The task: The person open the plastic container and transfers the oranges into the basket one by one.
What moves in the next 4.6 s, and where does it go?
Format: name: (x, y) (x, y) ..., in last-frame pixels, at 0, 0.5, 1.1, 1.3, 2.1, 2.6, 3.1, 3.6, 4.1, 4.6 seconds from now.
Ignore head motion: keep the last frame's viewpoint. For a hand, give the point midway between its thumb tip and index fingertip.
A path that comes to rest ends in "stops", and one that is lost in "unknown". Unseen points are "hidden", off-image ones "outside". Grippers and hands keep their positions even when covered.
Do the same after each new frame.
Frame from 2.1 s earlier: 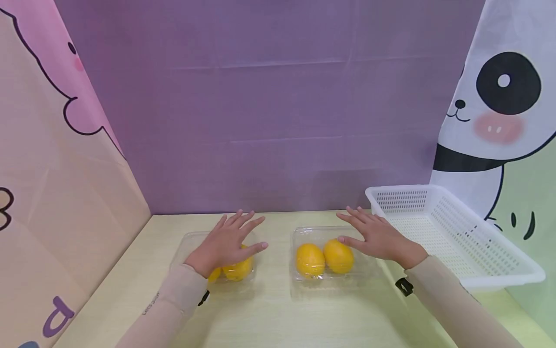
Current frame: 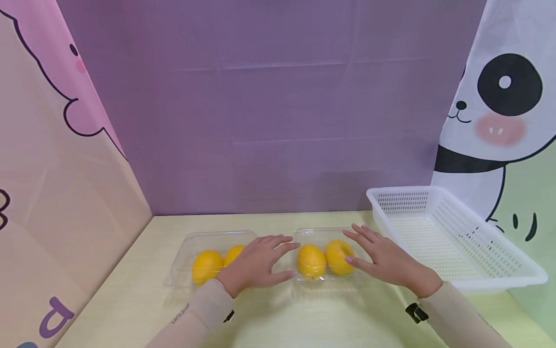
right hand: (335, 243) (338, 247) (340, 252) (342, 251) (353, 255) (358, 259) (362, 264) stops

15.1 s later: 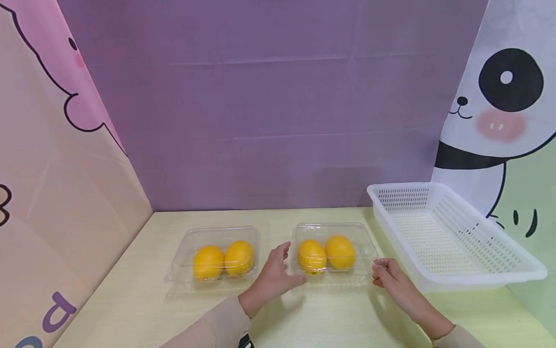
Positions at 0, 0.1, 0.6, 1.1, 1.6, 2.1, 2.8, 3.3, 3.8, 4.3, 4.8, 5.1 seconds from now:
clear plastic clamshell container: (335, 253) (335, 253) (335, 253) (336, 253) (336, 252) (336, 251) (336, 250) (335, 247) (335, 245) (335, 243) stops
left hand: (291, 257) (292, 256) (297, 253) (298, 253) (297, 245) (297, 236) (295, 223) (292, 209) (290, 202) (291, 198) (291, 192) (289, 191)

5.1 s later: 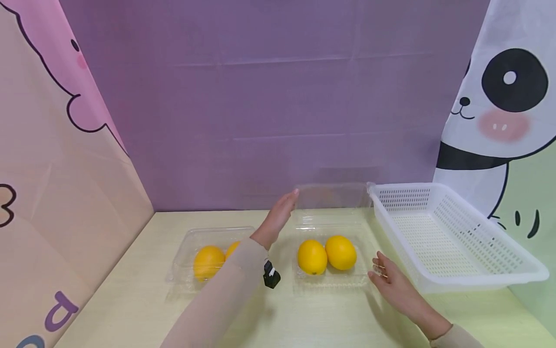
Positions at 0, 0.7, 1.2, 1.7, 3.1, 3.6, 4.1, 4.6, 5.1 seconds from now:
left hand: (290, 191) (288, 190) (289, 193) (289, 199) (290, 218) (289, 224) (289, 241) (289, 249) (289, 250)

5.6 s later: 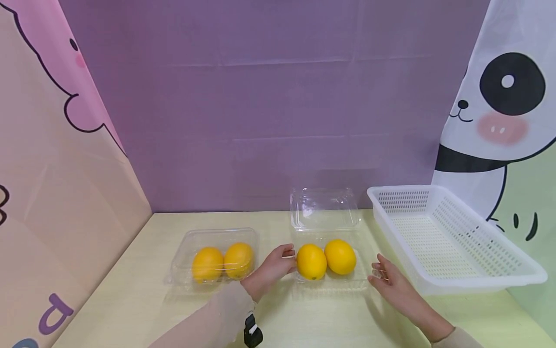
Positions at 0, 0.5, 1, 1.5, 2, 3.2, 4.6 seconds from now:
right hand: (363, 263) (363, 262) (359, 250) (349, 243) (339, 240) (328, 247) (327, 247)

